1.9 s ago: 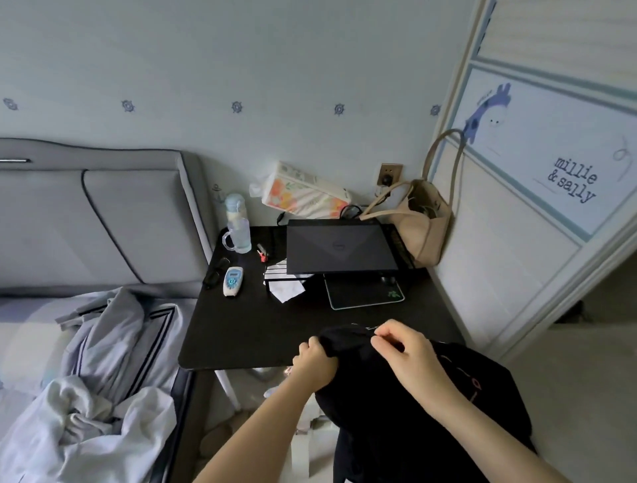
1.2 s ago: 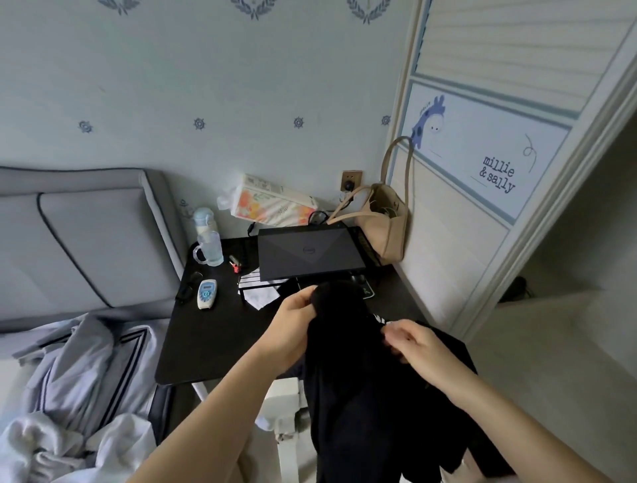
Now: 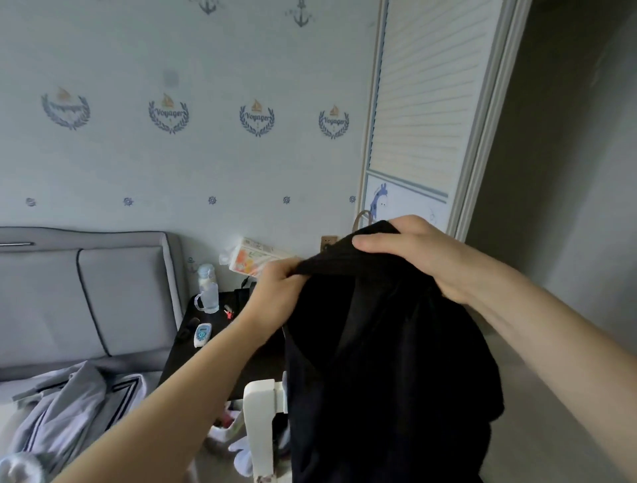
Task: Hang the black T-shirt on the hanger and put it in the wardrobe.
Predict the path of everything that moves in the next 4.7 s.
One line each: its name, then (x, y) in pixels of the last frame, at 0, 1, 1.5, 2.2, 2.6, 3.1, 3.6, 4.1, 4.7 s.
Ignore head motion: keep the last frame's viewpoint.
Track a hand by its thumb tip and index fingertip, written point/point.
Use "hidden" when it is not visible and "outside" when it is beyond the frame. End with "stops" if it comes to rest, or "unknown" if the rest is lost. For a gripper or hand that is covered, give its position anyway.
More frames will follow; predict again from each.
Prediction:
black T-shirt with small chest embroidery: (388, 364) (363, 429) (480, 338) (430, 243) (434, 218) (467, 181) (471, 174) (458, 176) (457, 173)
white wire hanger: hidden outside outside outside outside (625, 44) (618, 44) (617, 34) outside
left hand: (310, 276)/(325, 282) (274, 301)/(243, 313) (396, 223)/(400, 224) (434, 160)/(434, 162) (460, 131)/(458, 146) (489, 110)/(488, 116) (482, 115)/(480, 120) (463, 122)/(460, 126) (461, 129)/(459, 131)
right hand: (351, 241)/(351, 251) (509, 311)/(512, 313) (560, 257)/(560, 256) (508, 187)/(504, 191) (570, 80)/(568, 82) outside (617, 37)/(609, 36) (620, 27)/(615, 12) outside

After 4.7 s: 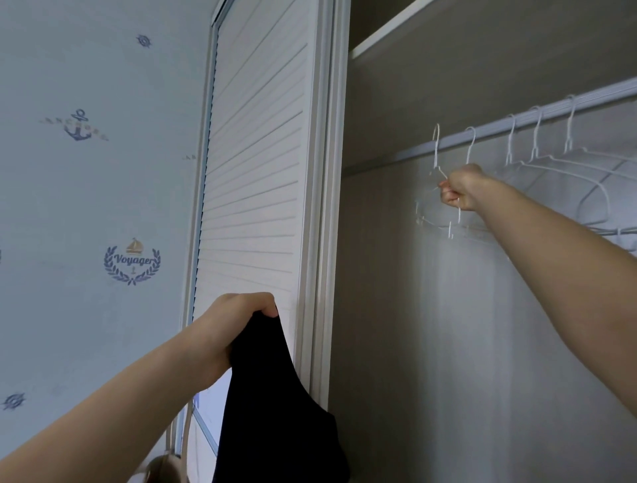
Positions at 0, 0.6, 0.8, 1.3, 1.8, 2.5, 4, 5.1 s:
black T-shirt with small chest embroidery: (274, 413) (292, 421) (290, 438) outside outside outside outside outside
white wire hanger: (438, 197) (415, 194) (405, 191) (434, 256) outside outside (583, 437) (504, 399)
left hand: (274, 316)/(269, 325) (288, 321)/(286, 332) (282, 324)/(275, 328) (263, 342)/(251, 352) (251, 375)/(241, 398) (493, 469)/(496, 482) (486, 353)/(481, 373) (417, 390)/(422, 403)
right hand: (457, 193)/(449, 177) (447, 188)/(439, 184) (436, 187)/(434, 184) (435, 251)/(445, 261) (428, 460)/(427, 476) outside outside outside/(621, 464)

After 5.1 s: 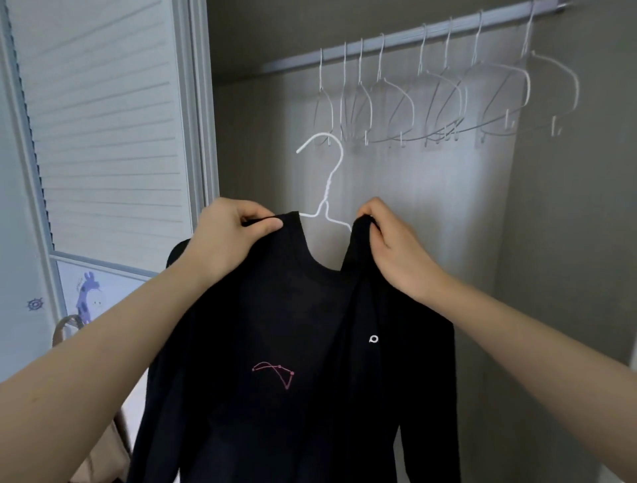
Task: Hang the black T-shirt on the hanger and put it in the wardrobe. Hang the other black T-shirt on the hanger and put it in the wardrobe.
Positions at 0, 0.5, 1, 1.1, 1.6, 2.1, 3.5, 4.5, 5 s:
black T-shirt with small chest embroidery: (304, 359) (331, 357) (329, 352) (325, 346) (365, 331) (321, 277) (269, 218) (264, 281) (264, 281)
white wire hanger: (324, 224) (337, 205) (337, 206) (332, 204) (330, 178) (264, 130) (267, 89) (273, 99) (273, 99)
left hand: (278, 219)/(280, 224) (236, 213)/(239, 226) (241, 214)/(245, 222) (239, 215)/(243, 223) (314, 232)/(309, 218) (351, 246)/(297, 184) (257, 177)/(261, 174) (187, 314)/(197, 306) outside
right hand: (372, 227)/(358, 227) (397, 240)/(387, 212) (384, 228)/(391, 259) (393, 239)/(410, 265) (390, 180)/(390, 200) (298, 140)/(290, 147) (253, 100)/(255, 100) (227, 243)/(224, 232) outside

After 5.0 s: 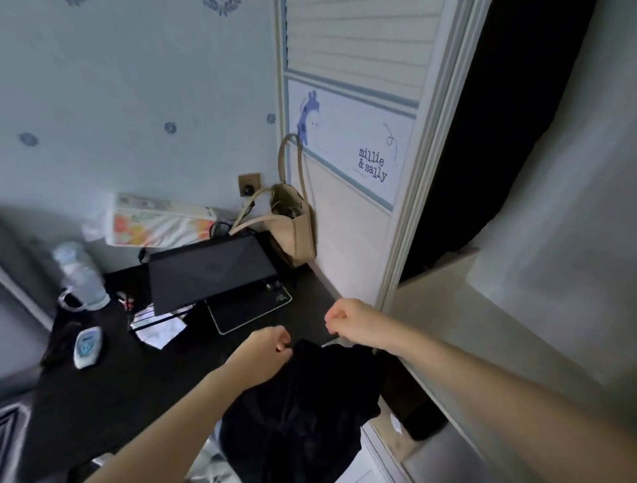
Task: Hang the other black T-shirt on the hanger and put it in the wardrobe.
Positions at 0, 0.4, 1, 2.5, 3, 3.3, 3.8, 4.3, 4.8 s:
black T-shirt with colorful print: (304, 413) (297, 415) (314, 338) (421, 238) (496, 222) (491, 232) (466, 220) (430, 199) (460, 231)
left hand: (289, 349)/(289, 340) (274, 375)/(260, 360) (280, 324)/(278, 297) (339, 156)/(364, 150) (465, 92)/(469, 146) (449, 193)/(474, 198) (426, 103)/(395, 97) (411, 21)/(388, 43) (368, 141)/(364, 144)
right hand: (329, 325)/(329, 332) (310, 370)/(327, 367) (351, 180)/(357, 188) (511, 134)/(503, 139) (513, 106)/(510, 92) (549, 107)/(618, 90) (616, 119)/(560, 136) (546, 107)/(577, 99) (610, 100)/(610, 74)

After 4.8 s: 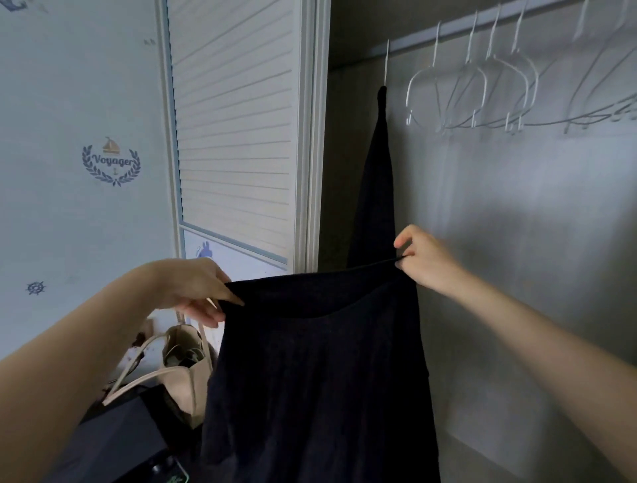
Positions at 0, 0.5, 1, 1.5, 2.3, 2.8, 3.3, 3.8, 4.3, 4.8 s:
black T-shirt with colorful print: (323, 383) (346, 366) (396, 369) (338, 324) (340, 222) (338, 228) (325, 273) (330, 346) (375, 364) (352, 339)
white wire hanger: (426, 100) (426, 100) (426, 100) (426, 100) (424, 102) (411, 94) (437, 187) (509, 308) (473, 326) (425, 220)
left hand: (236, 308)/(234, 309) (283, 249)/(288, 253) (316, 278)/(318, 274) (346, 230)/(353, 239) (360, 182)/(363, 194) (357, 180)/(359, 190) (348, 188)/(348, 197) (353, 238)/(342, 250) (437, 238)/(415, 254) (387, 160)/(356, 193)
right hand: (402, 261)/(396, 247) (456, 270)/(464, 278) (484, 259)/(488, 265) (441, 227)/(439, 231) (411, 91)/(412, 89) (397, 87)/(390, 80) (434, 123)/(442, 152) (489, 230)/(478, 255) (459, 241)/(452, 271) (408, 318)/(407, 290)

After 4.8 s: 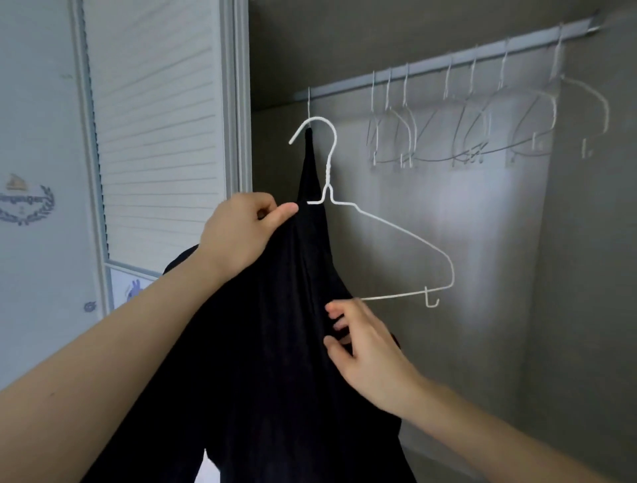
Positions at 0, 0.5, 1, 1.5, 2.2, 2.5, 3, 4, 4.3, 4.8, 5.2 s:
black T-shirt with colorful print: (274, 364) (218, 353) (188, 360) (195, 358) (244, 371) (265, 361) (329, 330) (337, 229) (335, 205) (325, 208) (323, 225)
white wire hanger: (333, 249) (286, 237) (254, 241) (232, 242) (250, 257) (262, 236) (317, 203) (331, 111) (332, 99) (316, 119) (315, 127)
left hand: (295, 201)/(270, 231) (246, 197)/(216, 232) (217, 207)/(193, 244) (183, 208)/(173, 245) (214, 262)/(178, 283) (185, 253)/(163, 281) (242, 240)/(249, 239) (351, 217)/(339, 176) (330, 192)/(328, 166) (317, 199)/(316, 177) (319, 215)/(317, 194)
right hand: (325, 337)/(324, 311) (284, 317)/(284, 300) (247, 329)/(255, 318) (270, 351)/(292, 359) (329, 257)/(327, 270) (345, 261)/(343, 247) (401, 205)/(406, 230) (345, 118)/(343, 122) (338, 104)/(338, 104) (319, 124)/(320, 122) (317, 129)/(323, 114)

